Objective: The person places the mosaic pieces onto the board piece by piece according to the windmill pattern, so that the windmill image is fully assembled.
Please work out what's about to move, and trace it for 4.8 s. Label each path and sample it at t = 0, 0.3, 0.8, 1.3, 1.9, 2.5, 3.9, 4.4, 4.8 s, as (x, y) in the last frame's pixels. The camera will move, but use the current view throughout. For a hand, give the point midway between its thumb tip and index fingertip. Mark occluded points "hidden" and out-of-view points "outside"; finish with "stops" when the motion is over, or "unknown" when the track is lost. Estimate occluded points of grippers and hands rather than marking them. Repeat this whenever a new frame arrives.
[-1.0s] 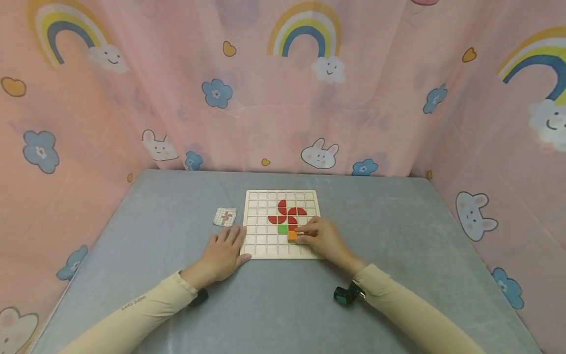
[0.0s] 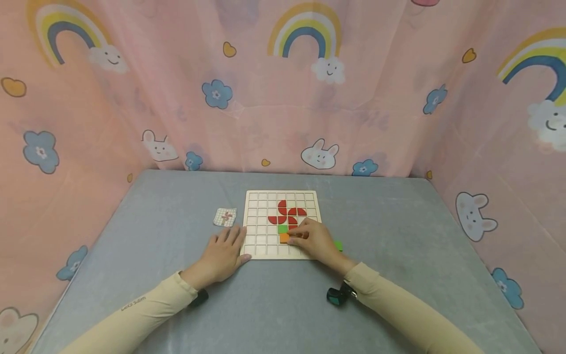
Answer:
right hand: (295, 236) (295, 236) (294, 237) (294, 237) (295, 237) (294, 237) (330, 231) (342, 236) (346, 241)

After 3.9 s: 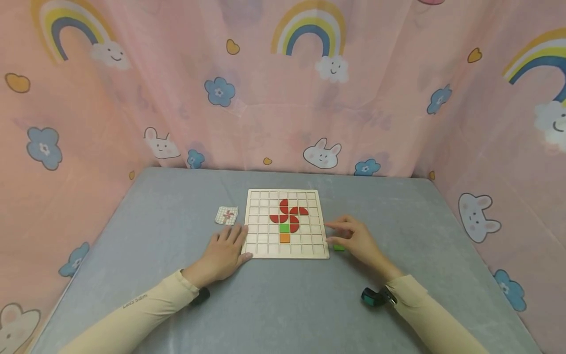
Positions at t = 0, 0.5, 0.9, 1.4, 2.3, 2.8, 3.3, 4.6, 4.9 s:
green square tile: (339, 247) (339, 247) (339, 247) (338, 245) (339, 245) (339, 244) (334, 240) (298, 248) (292, 249)
right hand: (332, 231) (344, 236) (348, 240) (348, 245) (349, 245) (348, 243) (344, 240) (307, 246) (301, 247)

